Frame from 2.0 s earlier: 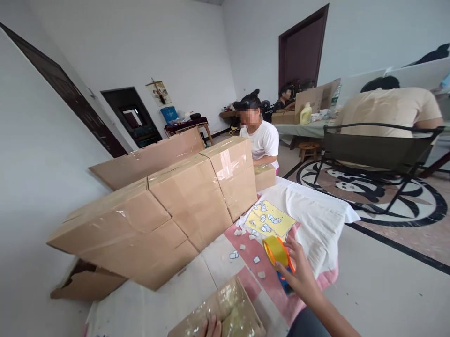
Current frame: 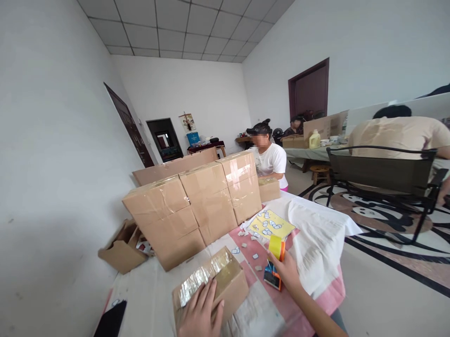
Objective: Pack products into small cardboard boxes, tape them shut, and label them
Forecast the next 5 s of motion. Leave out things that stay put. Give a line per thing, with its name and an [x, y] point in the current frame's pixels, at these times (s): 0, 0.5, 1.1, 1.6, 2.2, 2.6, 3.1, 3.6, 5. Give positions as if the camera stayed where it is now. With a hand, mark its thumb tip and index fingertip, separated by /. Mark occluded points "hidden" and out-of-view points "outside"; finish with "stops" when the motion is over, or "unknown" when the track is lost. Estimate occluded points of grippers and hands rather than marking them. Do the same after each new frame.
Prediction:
orange and blue tape dispenser with yellow roll: [275, 260] [269, 252] [254, 236] [258, 241] [258, 249] [260, 242] [264, 242] [267, 241] [258, 245]
strip of clear tape: hidden hidden hidden hidden hidden [266, 271] [241, 295] [205, 331] [210, 307]
left hand: [215, 299]/[214, 281] [213, 300]/[213, 282] [216, 299]/[216, 275] [243, 272]/[245, 265] [265, 255]/[268, 269] [267, 276]/[270, 289] unknown
right hand: [268, 251]/[271, 254] [265, 241]/[266, 240] [263, 224]/[256, 220] [263, 229]/[256, 227] [266, 232]/[257, 244] [272, 221]/[266, 228] unknown

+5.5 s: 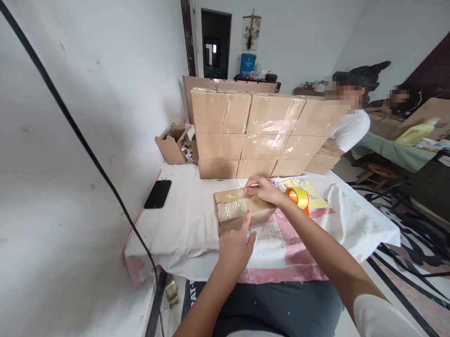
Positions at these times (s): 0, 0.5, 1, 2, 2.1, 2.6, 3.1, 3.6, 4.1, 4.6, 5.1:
small cardboard box covered in shiny tape: [243, 208] [241, 207] [241, 208] [232, 214] [233, 213] [229, 215] [228, 216] [226, 217] [226, 216] [223, 215] [225, 212]
small cartoon sticker: hidden hidden hidden hidden hidden hidden hidden hidden [301, 186] [307, 183] [314, 176]
left hand: [250, 232]/[246, 210] [248, 230]/[245, 210] [249, 231]/[244, 213] [242, 230]/[241, 217] [242, 230]/[241, 217] [238, 231]/[239, 217] [239, 229]/[233, 214] [236, 230]/[231, 216] [236, 230]/[231, 215] [238, 232]/[223, 216] [233, 232]/[227, 212]
right hand: [244, 189]/[244, 192] [243, 190]/[247, 184] [298, 197]/[310, 192] [301, 187]/[300, 187] [300, 186]/[299, 188] [301, 182]/[302, 183] [312, 181]/[308, 177] [301, 189]/[296, 189] [301, 189]/[297, 188] [309, 188]/[308, 183] [315, 184]/[311, 175]

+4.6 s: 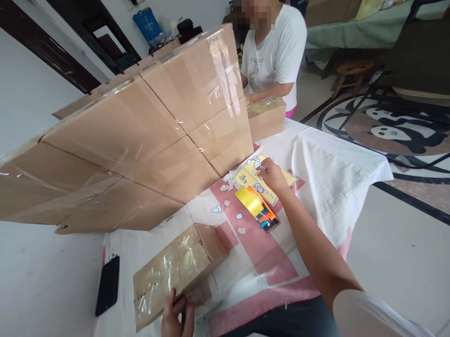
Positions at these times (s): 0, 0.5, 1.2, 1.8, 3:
small cartoon sticker: [259, 165] [255, 162] [202, 227] [205, 227] [210, 235]
left hand: [191, 300]/[170, 287] [183, 307]/[164, 288] [138, 301]/[128, 288] [138, 305]/[136, 286] [139, 306]/[136, 286]
right hand: [263, 171]/[259, 164] [259, 174]/[249, 164] [217, 234]/[200, 230] [214, 238]/[203, 231] [212, 238]/[209, 240]

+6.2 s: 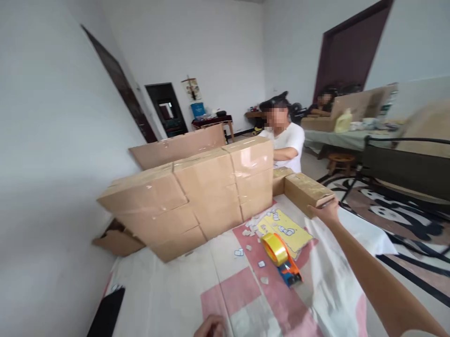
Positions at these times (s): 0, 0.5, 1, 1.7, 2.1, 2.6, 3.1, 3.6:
small cardboard box covered in shiny tape: [308, 194] [291, 193] stops
small plain cardboard box with flaps: [116, 240] [116, 240] [121, 259] [133, 305] [146, 293] [169, 327] [180, 329] [192, 332]
white printed product packet: hidden [134, 233] [135, 231] [163, 311] outside [248, 287] [221, 300] outside
right hand: [310, 202]/[333, 195] [158, 260]/[153, 254] [128, 237]/[135, 229] [174, 320]/[165, 310] outside [272, 272]/[267, 274] [247, 268]/[236, 269] [217, 328]/outside

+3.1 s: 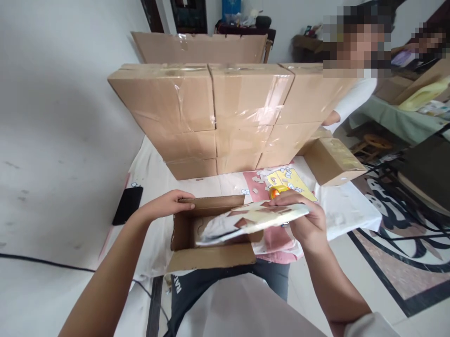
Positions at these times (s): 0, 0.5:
small plain cardboard box with flaps: [199, 226] [209, 231]
white printed product packet: [252, 223] [209, 235]
right hand: [285, 208]/[274, 205] [230, 235]/[224, 238]

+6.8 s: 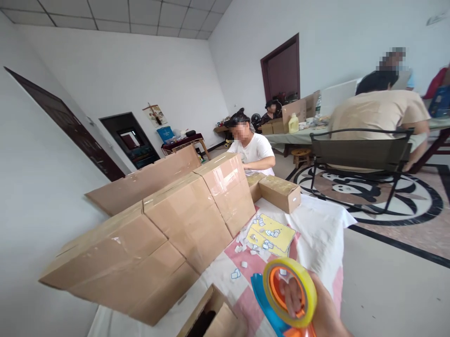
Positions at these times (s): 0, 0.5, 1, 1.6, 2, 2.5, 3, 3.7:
orange and blue tape dispenser with yellow roll: [285, 300] [308, 298] [281, 272] [276, 270] stops
small plain cardboard box with flaps: [211, 318] [211, 318] [211, 318] [211, 318] outside outside outside [201, 326]
right hand: [298, 266]/[300, 298] [298, 261]/[304, 278] [278, 245]/[281, 260] outside outside [195, 331]/[197, 328] [255, 239]/[256, 234] [264, 224]/[263, 225]

